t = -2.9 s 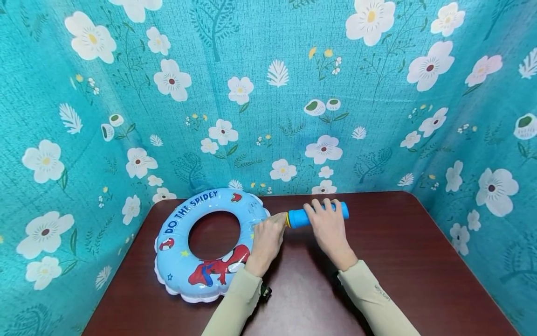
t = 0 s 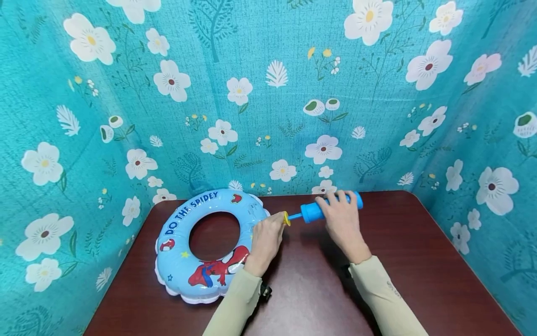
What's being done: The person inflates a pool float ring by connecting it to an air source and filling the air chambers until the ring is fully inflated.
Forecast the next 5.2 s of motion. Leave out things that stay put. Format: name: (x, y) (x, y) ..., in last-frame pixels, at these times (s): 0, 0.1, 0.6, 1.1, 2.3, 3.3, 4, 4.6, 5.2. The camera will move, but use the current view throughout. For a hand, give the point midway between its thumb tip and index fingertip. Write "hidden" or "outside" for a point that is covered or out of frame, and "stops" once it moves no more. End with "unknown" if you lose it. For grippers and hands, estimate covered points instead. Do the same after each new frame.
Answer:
blue hand air pump: (315, 212) (309, 214) (323, 207) (343, 201) (304, 217) (344, 204) (305, 217) (324, 209) (344, 201)
right hand: (327, 206) (321, 208) (337, 202) (358, 197) (315, 212) (359, 201) (316, 212) (337, 204) (358, 198)

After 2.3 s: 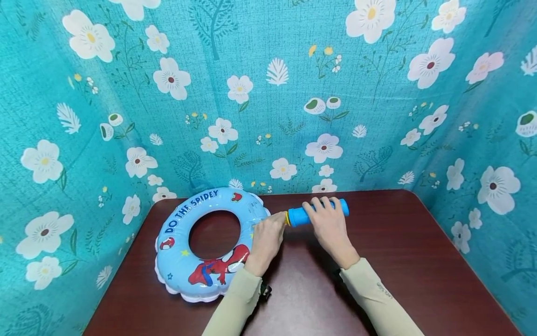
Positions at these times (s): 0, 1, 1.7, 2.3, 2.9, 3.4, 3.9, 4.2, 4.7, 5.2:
blue hand air pump: (305, 216) (345, 203) (305, 216) (324, 208) (345, 201) (325, 208) (306, 216) (315, 211) (340, 202) (345, 202)
right hand: (315, 211) (359, 200) (316, 211) (338, 203) (359, 197) (335, 206) (315, 213) (328, 206) (355, 199) (359, 198)

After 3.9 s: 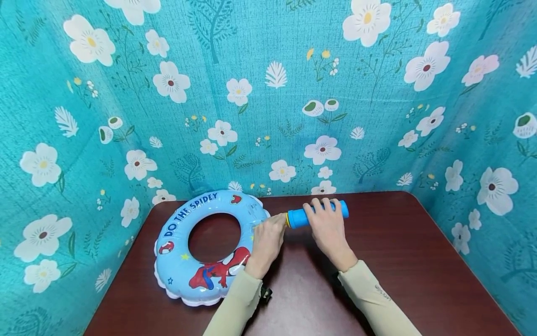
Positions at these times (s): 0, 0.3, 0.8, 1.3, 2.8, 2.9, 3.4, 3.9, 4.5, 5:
blue hand air pump: (305, 217) (314, 212) (339, 204) (343, 203) (334, 205) (339, 204) (340, 204) (309, 215) (323, 209) (345, 203)
right hand: (314, 214) (327, 208) (354, 200) (358, 199) (349, 200) (353, 200) (353, 201) (319, 209) (335, 204) (360, 199)

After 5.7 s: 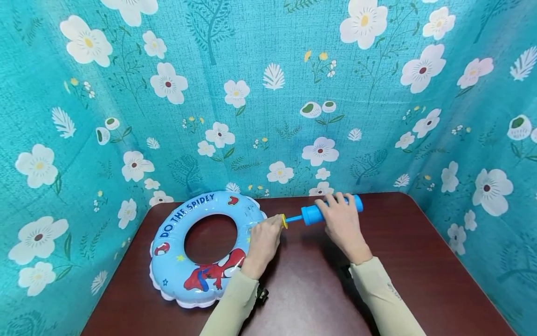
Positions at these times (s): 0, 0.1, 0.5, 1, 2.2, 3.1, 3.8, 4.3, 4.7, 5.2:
blue hand air pump: (315, 214) (310, 216) (305, 217) (336, 207) (302, 220) (342, 205) (320, 212) (301, 219) (315, 214) (335, 208)
right hand: (327, 211) (321, 213) (315, 213) (349, 203) (311, 216) (357, 203) (332, 206) (310, 217) (327, 210) (350, 204)

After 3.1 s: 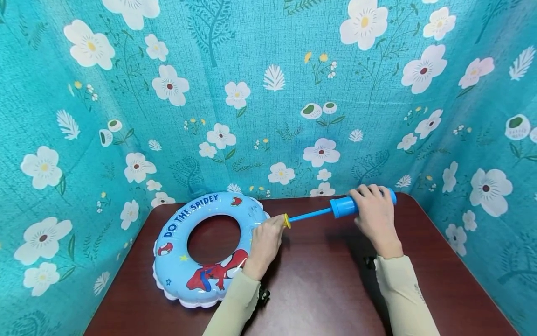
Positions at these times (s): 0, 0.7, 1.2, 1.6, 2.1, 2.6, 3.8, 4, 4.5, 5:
blue hand air pump: (343, 206) (321, 213) (302, 220) (316, 214) (336, 209) (339, 209) (325, 211) (334, 210) (343, 206) (315, 216)
right hand: (358, 203) (333, 207) (311, 218) (328, 211) (351, 205) (350, 205) (336, 209) (348, 206) (355, 204) (328, 212)

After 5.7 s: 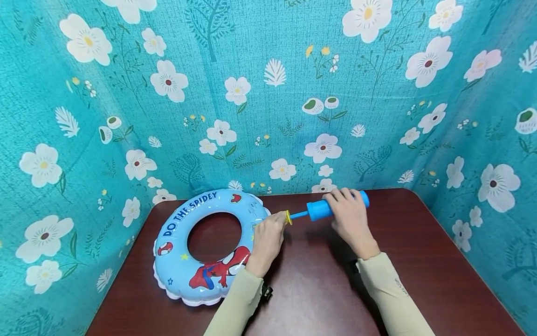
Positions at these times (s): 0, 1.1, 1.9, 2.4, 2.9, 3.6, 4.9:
blue hand air pump: (321, 210) (327, 207) (317, 210) (343, 202) (338, 204) (305, 215) (344, 202)
right hand: (335, 205) (341, 201) (330, 207) (358, 199) (349, 200) (313, 214) (355, 199)

